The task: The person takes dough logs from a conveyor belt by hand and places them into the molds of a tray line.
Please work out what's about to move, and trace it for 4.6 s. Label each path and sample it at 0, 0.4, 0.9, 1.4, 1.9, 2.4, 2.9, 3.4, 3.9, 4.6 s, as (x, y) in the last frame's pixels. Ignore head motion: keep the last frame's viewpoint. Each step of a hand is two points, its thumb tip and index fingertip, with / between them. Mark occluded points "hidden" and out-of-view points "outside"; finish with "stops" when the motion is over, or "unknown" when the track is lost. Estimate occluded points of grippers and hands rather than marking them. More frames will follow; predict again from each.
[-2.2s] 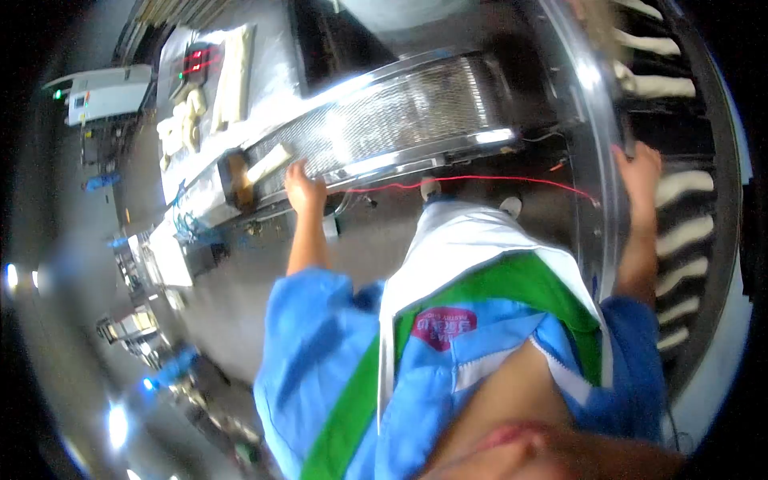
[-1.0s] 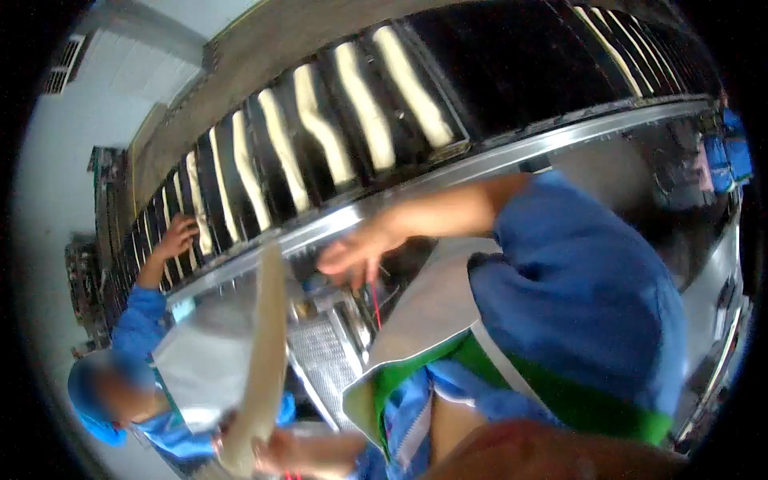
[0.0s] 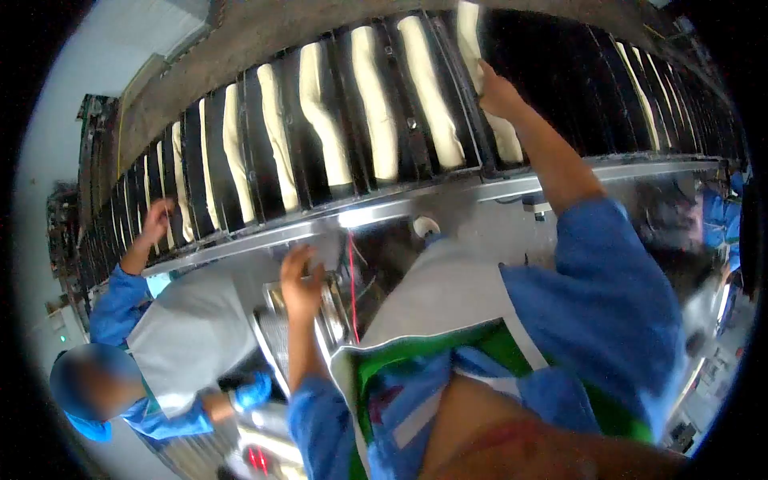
pale dough log: (486, 82) (482, 67) (469, 118) stops
pale dough log: hidden hidden (328, 447) (327, 443) (324, 428) (325, 393) (565, 101) (517, 77) (512, 117) (512, 117)
left hand: (319, 269)/(313, 253) (306, 368)/(293, 362) (345, 438)/(334, 442) (354, 454)/(340, 457) (352, 448)/(339, 447) (319, 419)/(308, 414) (460, 139)/(396, 79) (328, 361)/(316, 358) (336, 433)/(328, 436) (350, 451)/(340, 457)
right hand: (482, 98)/(480, 65) (489, 90)/(478, 74) (302, 320)/(286, 319) (313, 422)/(305, 428) (321, 402)/(315, 403) (349, 358)/(338, 354) (566, 172)/(582, 139) (531, 135)/(526, 110) (470, 153)/(476, 124) (396, 254)/(392, 235)

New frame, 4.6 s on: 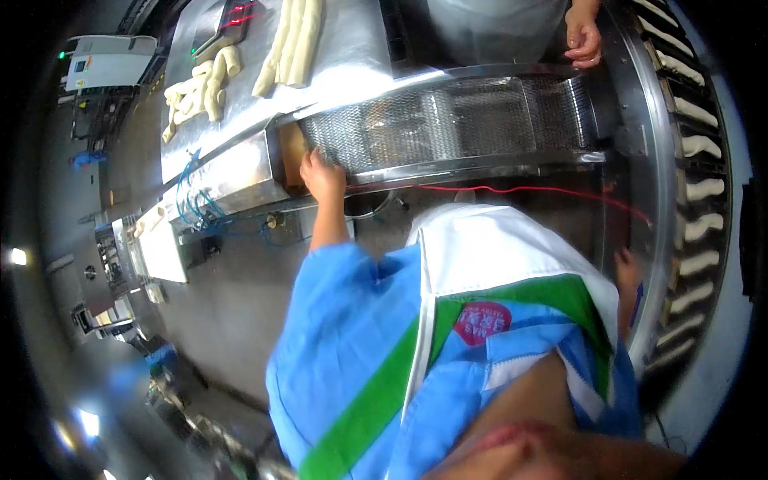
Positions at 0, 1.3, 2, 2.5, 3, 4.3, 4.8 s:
pale dough log: hidden (335, 164) (659, 418) (667, 381) (687, 342) stops
pale dough log: hidden hidden hidden hidden (378, 311) (670, 391) (676, 348)
left hand: (331, 165)/(315, 149) (304, 122)/(267, 78) (632, 414)/(642, 419) (602, 350)/(614, 348) (443, 319)/(436, 308) (658, 456)/(677, 436) (637, 362)/(644, 359)
right hand: (615, 255)/(623, 251) (585, 272)/(589, 254) (683, 389)/(684, 379) (648, 363)/(658, 357) (624, 358)/(634, 355) (653, 384)/(661, 374) (672, 342)/(676, 332)

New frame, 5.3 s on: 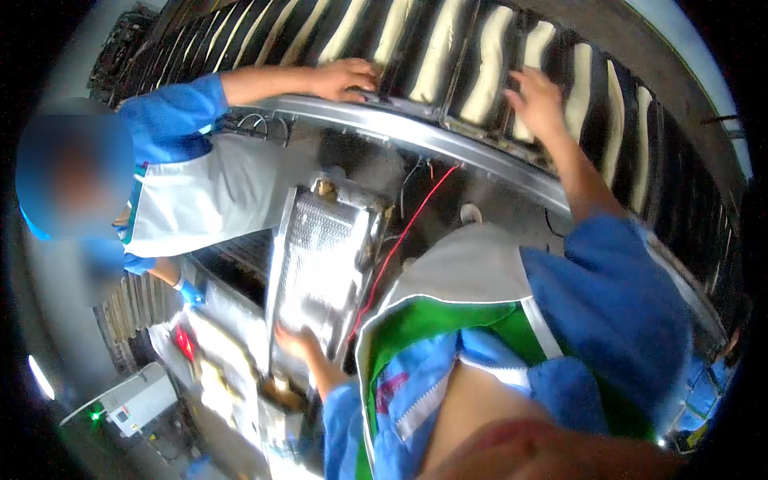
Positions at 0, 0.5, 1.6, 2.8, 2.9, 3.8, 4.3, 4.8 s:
pale dough log: hidden (285, 376) (291, 355) (650, 152) (622, 136) (629, 129) stops
pale dough log: hidden hidden hidden hidden hidden (417, 398) (423, 378) (566, 353)
left hand: (302, 329)/(278, 321) (307, 345)/(292, 342) (296, 342)/(283, 340) (634, 193)/(652, 185) (612, 186)/(626, 179) (438, 369)/(422, 369) (433, 340)/(414, 335) (582, 381)/(550, 381)
right hand: (509, 94)/(513, 75) (566, 168)/(576, 159) (525, 173)/(533, 153) (637, 94)/(627, 92) (621, 107)/(622, 95) (641, 191)/(649, 175) (631, 208)/(638, 195) (634, 245)/(614, 228)

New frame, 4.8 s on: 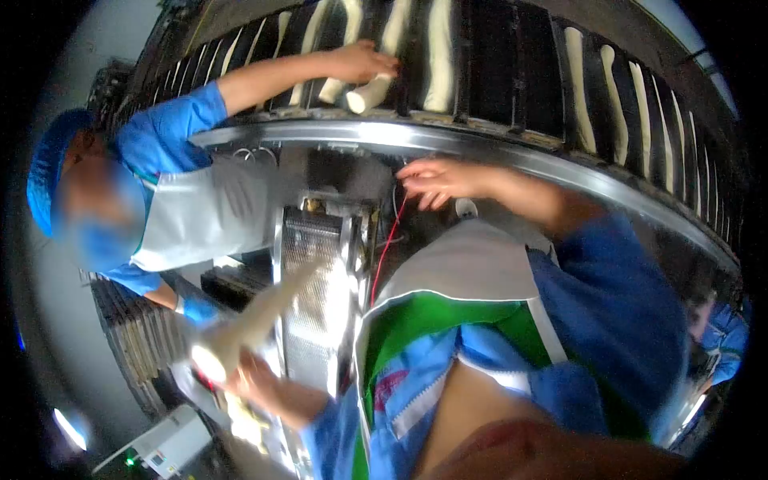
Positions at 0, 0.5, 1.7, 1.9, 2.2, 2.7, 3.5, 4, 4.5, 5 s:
pale dough log: (258, 318) (495, 42) (472, 60) (472, 60) (472, 60) (472, 60) (472, 60) (472, 60) (472, 60) hidden
pale dough log: hidden hidden (291, 391) (290, 392) (265, 372) (299, 246) (527, 56) (518, 45) (511, 59) hidden
left hand: (240, 343)/(208, 330) (455, 128)/(474, 98) (302, 350)/(286, 343) (297, 342)/(286, 337) (263, 352)/(249, 355) (204, 395)/(181, 358) (430, 162)/(440, 144) (330, 284)/(318, 273) (306, 376)/(296, 375) (311, 386)/(300, 387)
right hand: (408, 183)/(399, 173) (487, 44)/(492, 19) (438, 126)/(426, 115) (444, 134)/(436, 122) (435, 154)/(428, 141) (331, 128)/(308, 148) (519, 83)/(515, 58) (520, 99)/(519, 79) (511, 108)/(513, 91) (481, 139)/(480, 120)

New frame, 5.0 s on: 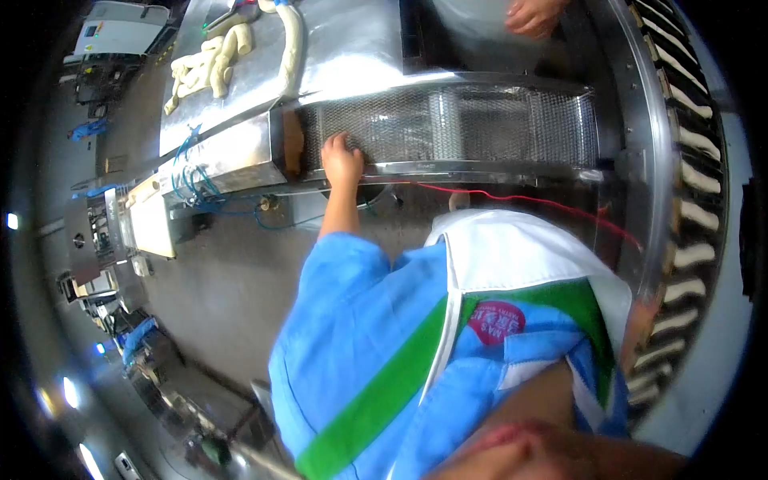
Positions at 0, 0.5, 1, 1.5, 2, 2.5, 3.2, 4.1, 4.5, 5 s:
pale dough log: hidden (314, 128) (311, 136) (345, 141) (685, 358) (611, 450) outside (566, 479) hidden hidden
left hand: (354, 151)/(344, 134) (347, 153)/(331, 132) (352, 121)/(346, 102) (442, 133)/(424, 103) (671, 390)/(699, 343) (625, 460)/(646, 445) outside (591, 438)/(600, 435) (520, 393)/(530, 383) (433, 308)/(429, 292)
right hand: (642, 297)/(651, 294) (623, 297)/(634, 293) (583, 301)/(594, 299) (589, 320)/(597, 314) (656, 380)/(657, 336) (611, 447)/(615, 438) outside (548, 479)/(548, 477) (581, 456)/(585, 459) (606, 352)/(620, 343)

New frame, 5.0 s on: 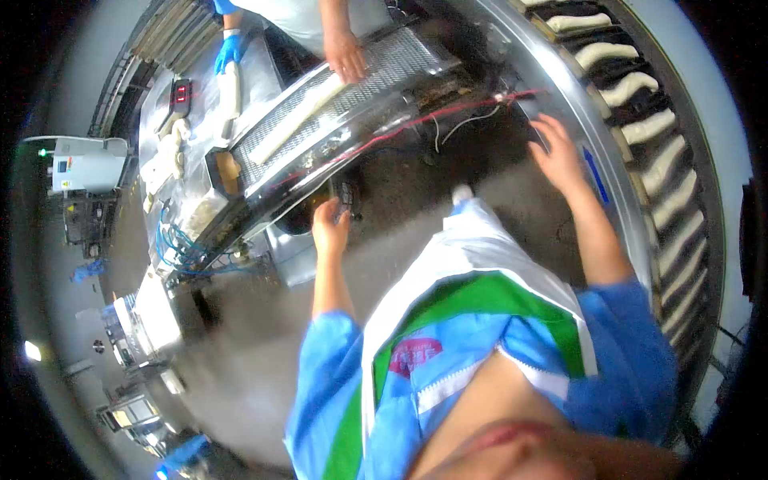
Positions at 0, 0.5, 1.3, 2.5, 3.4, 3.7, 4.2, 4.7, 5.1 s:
pale dough log: (298, 116) (298, 116) (335, 74) (294, 139) (699, 203) (674, 200) (652, 154) (615, 105) (615, 105)
pale dough log: hidden (243, 122) (243, 122) (278, 116) (727, 223) (701, 232) (683, 187) (649, 135) (606, 103)
left hand: (345, 214)/(335, 201) (297, 136)/(283, 116) (296, 126)/(292, 117) (244, 179)/(244, 164) (723, 140)/(731, 154) (668, 164)/(674, 169) (622, 176)/(622, 179) (471, 88)/(476, 82) (271, 165)/(265, 155)
right hand: (533, 143)/(534, 122) (372, 53)/(371, 25) (391, 37)/(378, 31) (338, 103)/(333, 98) (648, 261)/(662, 269) (657, 230)/(659, 240) (642, 215)/(647, 214) (615, 166)/(625, 155) (557, 100)/(564, 89)

